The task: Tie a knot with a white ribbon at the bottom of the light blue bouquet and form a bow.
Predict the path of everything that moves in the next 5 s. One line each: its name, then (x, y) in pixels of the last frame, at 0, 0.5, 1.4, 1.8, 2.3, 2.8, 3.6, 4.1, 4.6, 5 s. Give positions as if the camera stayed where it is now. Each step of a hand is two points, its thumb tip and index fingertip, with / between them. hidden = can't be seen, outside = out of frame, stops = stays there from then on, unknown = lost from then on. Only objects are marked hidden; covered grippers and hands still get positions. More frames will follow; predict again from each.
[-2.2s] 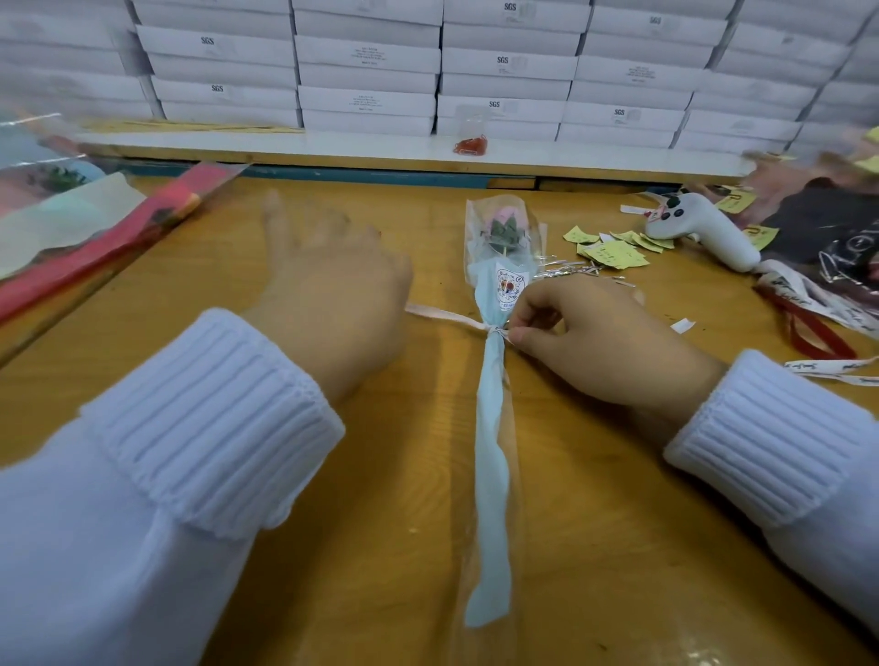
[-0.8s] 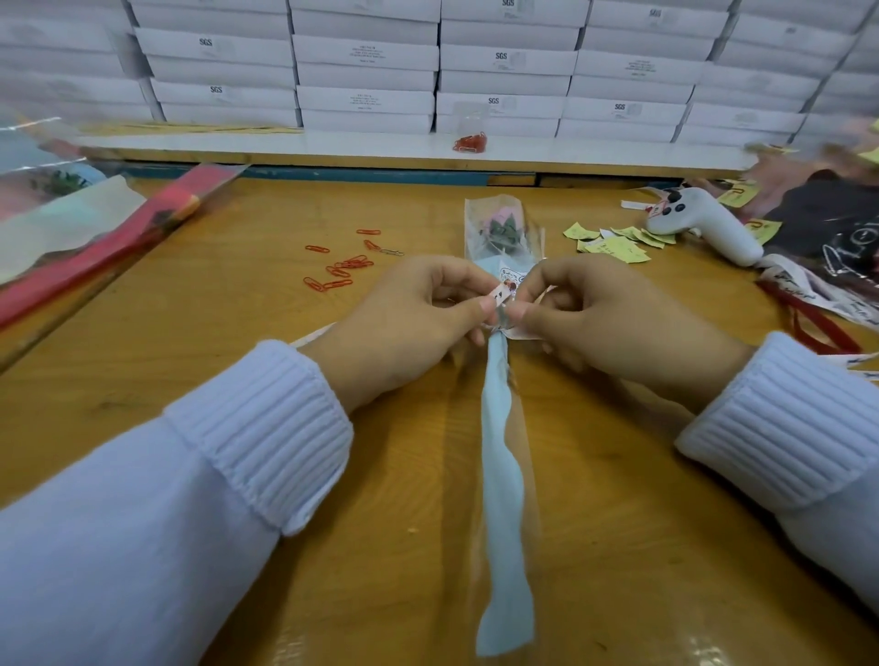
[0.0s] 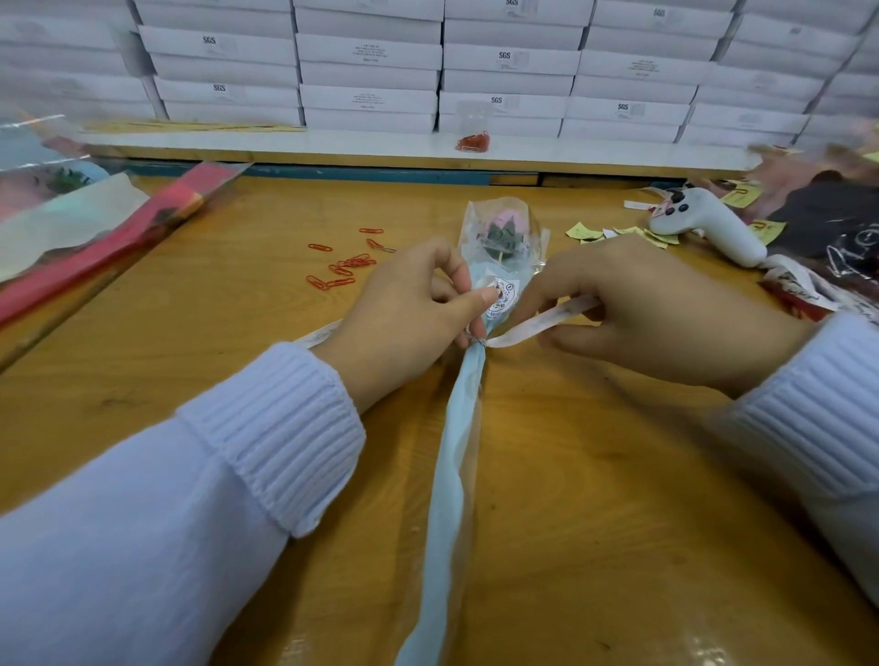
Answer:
light blue wrapped rose bouquet: (475, 353) (495, 354) (520, 366) (497, 357) (498, 352) (499, 358) (475, 353) (480, 364) (477, 361) (493, 366)
white printed ribbon: (488, 341) (506, 332) (528, 334) (514, 328) (508, 313) (519, 325) (491, 317) (488, 328) (496, 319) (503, 330)
left hand: (499, 285)/(475, 290) (497, 314)/(515, 314) (526, 346)/(540, 309) (507, 322)/(520, 334) (507, 311)/(521, 303) (516, 315)/(538, 317) (486, 293)/(489, 305) (489, 300)/(494, 311) (507, 305)/(505, 312) (499, 335)/(509, 322)
right hand: (536, 332)/(498, 327) (525, 328)/(506, 323) (541, 271)/(541, 285) (548, 295)/(516, 280) (511, 325)/(503, 315) (513, 348)/(500, 327) (504, 333)/(503, 332) (481, 354)/(492, 278) (475, 354)/(479, 291) (482, 352)/(485, 311)

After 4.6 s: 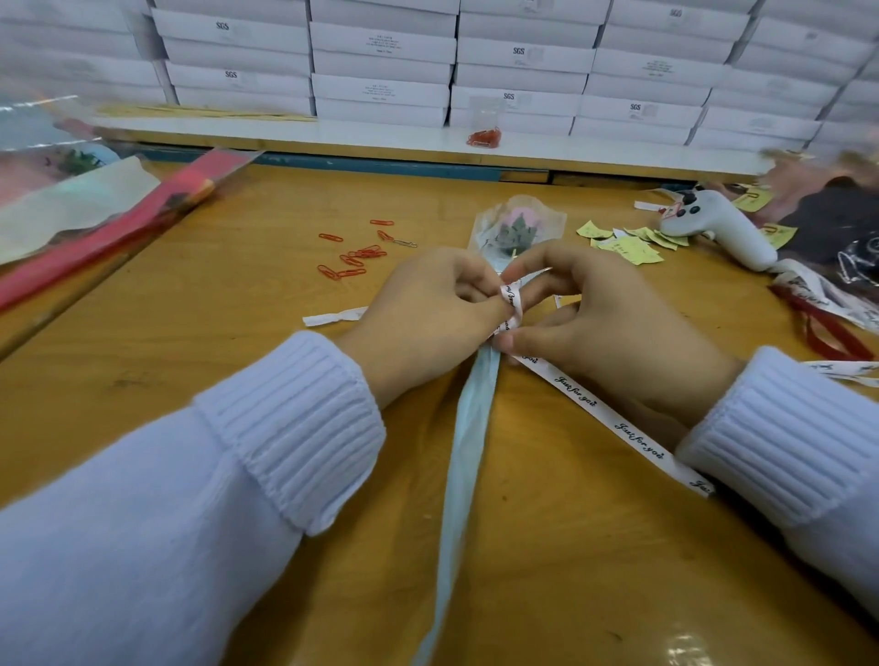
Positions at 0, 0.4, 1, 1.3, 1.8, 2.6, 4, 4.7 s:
light blue wrapped rose bouquet: (489, 354) (505, 360) (505, 366) (506, 366) (501, 360) (491, 343) (470, 314) (507, 353)
white printed ribbon: (510, 313) (516, 325) (516, 333) (517, 333) (505, 334) (494, 331) (476, 302) (504, 329)
left hand: (521, 300)/(519, 307) (511, 330)/(522, 317) (506, 338)/(523, 333) (511, 339)/(528, 331) (504, 317)/(510, 326) (422, 290)/(428, 306) (449, 279)/(454, 293) (497, 296)/(500, 314)
right hand: (488, 347)/(493, 285) (494, 346)/(498, 305) (499, 353)/(503, 312) (503, 353)/(506, 310) (516, 323)/(513, 324) (548, 352)/(546, 360) (525, 320)/(529, 315) (495, 340)/(494, 322)

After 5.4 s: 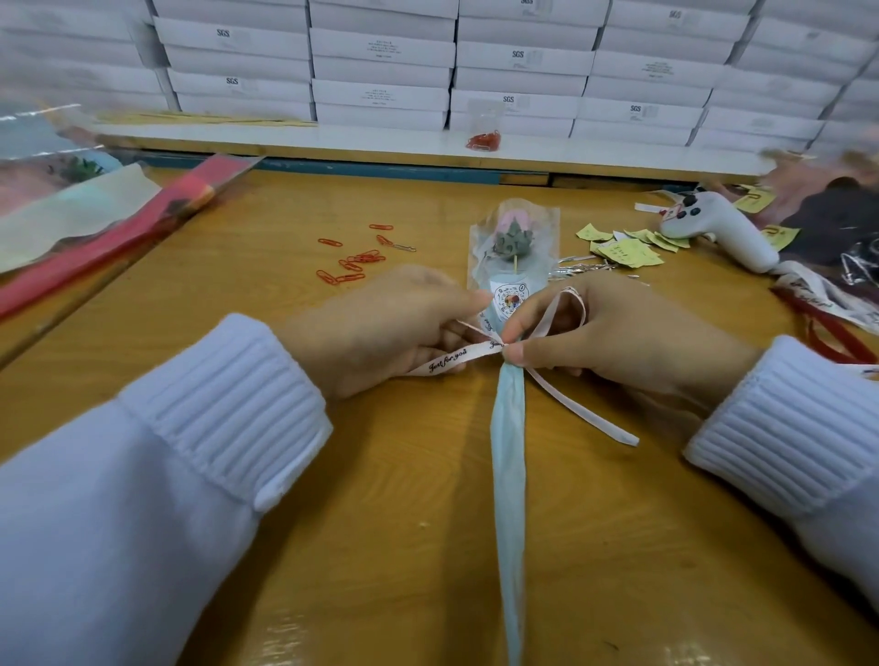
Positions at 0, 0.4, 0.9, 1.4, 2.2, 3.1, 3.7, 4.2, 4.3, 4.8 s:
light blue wrapped rose bouquet: (511, 368) (513, 371) (507, 359) (511, 363) (510, 370) (491, 353) (532, 344) (582, 289) (599, 291) (572, 390)
white printed ribbon: (500, 345) (500, 347) (507, 344) (512, 349) (513, 356) (492, 342) (530, 331) (581, 276) (594, 277) (563, 380)
left hand: (496, 300)/(488, 323) (484, 301)/(481, 321) (543, 300)/(501, 305) (514, 328)/(508, 331) (510, 344)/(512, 349) (471, 280)/(470, 280) (531, 352)/(515, 271) (504, 247)/(525, 354) (499, 251)/(518, 357) (454, 223)/(460, 225)
right hand: (491, 350)/(492, 343) (492, 355)/(494, 345) (509, 361)/(494, 337) (521, 344)/(513, 332) (519, 345)/(527, 354) (554, 289)/(555, 302) (518, 307)/(531, 306) (583, 241)/(608, 212) (596, 240)/(616, 207) (551, 354)/(540, 277)

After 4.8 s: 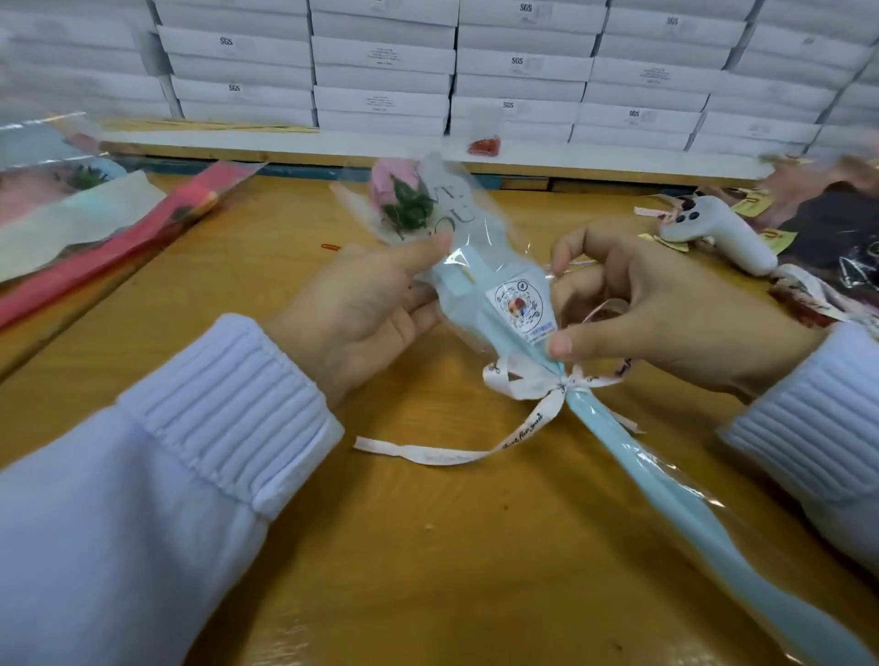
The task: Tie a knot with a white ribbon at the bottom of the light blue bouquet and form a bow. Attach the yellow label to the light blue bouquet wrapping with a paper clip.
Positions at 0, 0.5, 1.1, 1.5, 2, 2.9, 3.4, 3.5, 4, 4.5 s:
light blue wrapped rose bouquet: (574, 393) (638, 529) (740, 590) (739, 593) (730, 613) (736, 599) (735, 610) (736, 609) (741, 608) (745, 609)
white printed ribbon: (566, 383) (632, 516) (803, 649) (574, 640) (546, 637) (535, 633) (542, 639) (542, 637) (543, 642) (545, 649)
yellow handwritten label: hidden hidden hidden hidden hidden (625, 246) (637, 231) (638, 226) (521, 238) (509, 313)
left hand: (456, 228)/(462, 230) (538, 300)/(523, 296) (456, 265)/(459, 285) (475, 290)/(483, 304) (493, 323)/(498, 335) (495, 331)/(497, 341) (496, 331)/(499, 341) (496, 331)/(498, 341) (483, 315)/(497, 338) (492, 301)/(501, 326)
right hand: (554, 358)/(542, 282) (549, 354)/(503, 331) (566, 337)/(538, 364) (611, 328)/(587, 345) (589, 326)/(601, 353) (629, 246)/(639, 228) (652, 225)/(654, 221) (648, 230)/(653, 223) (537, 231)/(539, 219) (515, 299)/(532, 313)

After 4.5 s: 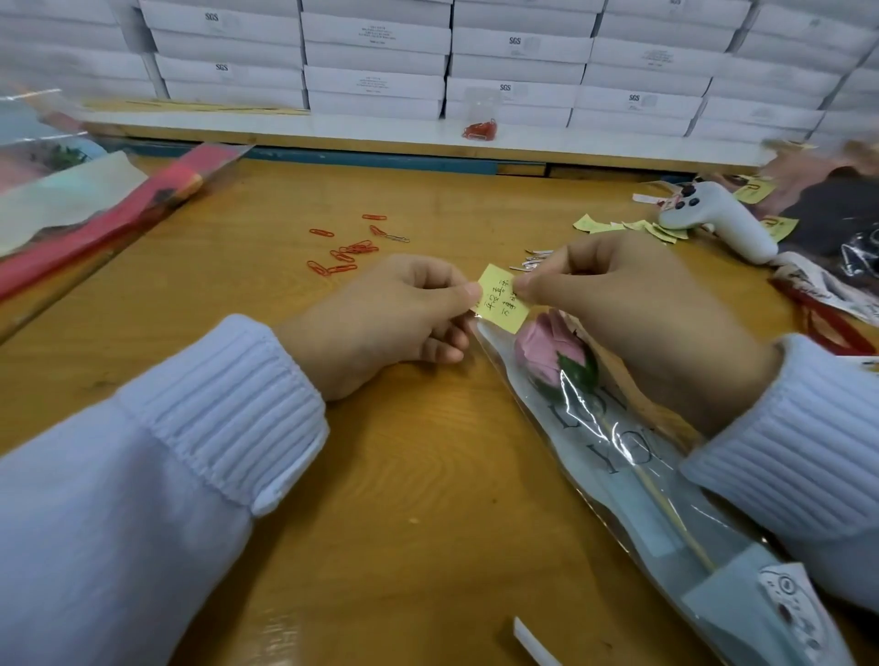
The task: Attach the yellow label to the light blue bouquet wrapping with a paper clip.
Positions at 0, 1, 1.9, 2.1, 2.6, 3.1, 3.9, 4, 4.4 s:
light blue wrapped rose bouquet: (739, 604) (766, 633) (767, 638) (767, 638) (761, 635) (763, 636) (750, 627) stops
white printed ribbon: (533, 644) (554, 660) (549, 661) (549, 661) (543, 656) (535, 654) (529, 647) stops
yellow handwritten label: (501, 299) (512, 320) (520, 324) (520, 322) (519, 321) (518, 324) stops
left hand: (483, 287)/(492, 313) (500, 277)/(509, 312) (509, 311)/(501, 307) (507, 309)/(503, 308) (510, 302)/(507, 303) (506, 306)/(504, 307) (354, 224)/(341, 189) (337, 261)/(318, 225) (326, 255)/(331, 255)
right hand: (508, 285)/(524, 300) (509, 304)/(496, 296) (509, 311)/(503, 301) (512, 308)/(507, 299) (511, 308)/(507, 295) (507, 309)/(509, 301) stops

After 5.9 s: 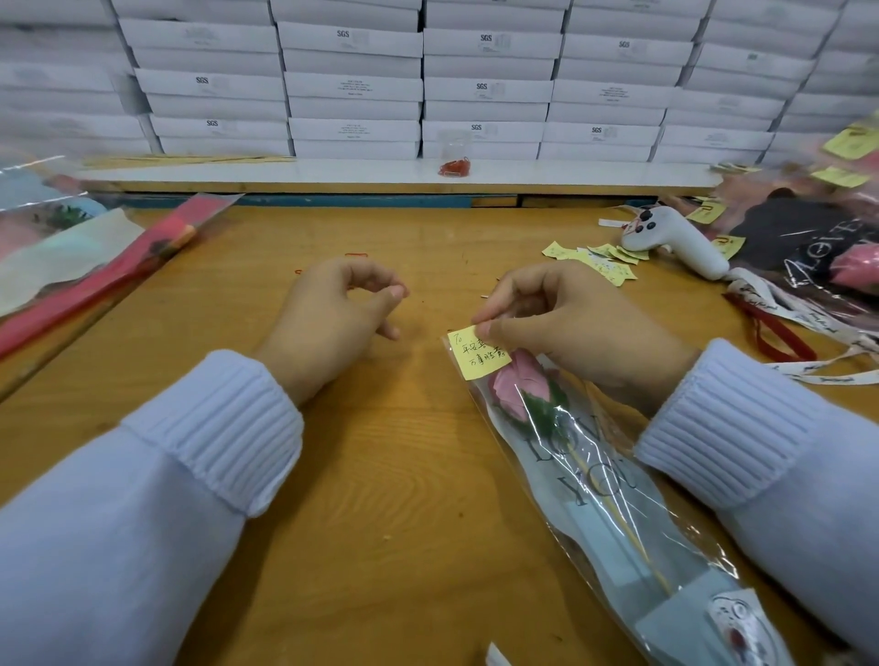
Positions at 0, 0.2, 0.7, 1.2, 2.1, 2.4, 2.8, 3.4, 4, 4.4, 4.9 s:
red paper clip: (404, 291) (397, 276) (406, 287) (443, 303) (466, 316) (465, 314) (474, 328) (476, 331) (443, 308) (412, 295) (450, 300)
left hand: (402, 283)/(412, 281) (396, 268)/(412, 267) (402, 282)/(410, 267) (433, 292)/(445, 274) (464, 298)/(466, 304) (461, 296)/(462, 303) (473, 315)/(475, 319) (474, 332)/(471, 325) (433, 282)/(440, 286) (405, 272)/(410, 276) (444, 283)/(461, 287)
right hand: (471, 336)/(474, 330) (471, 336)/(476, 332) (470, 337)/(475, 331) (469, 336)/(472, 328) (467, 332)/(476, 310) (469, 335)/(475, 316) (470, 336)/(474, 314) (472, 330)/(476, 315) (464, 341)/(468, 324) (467, 339)/(468, 325) (467, 332)/(469, 311)

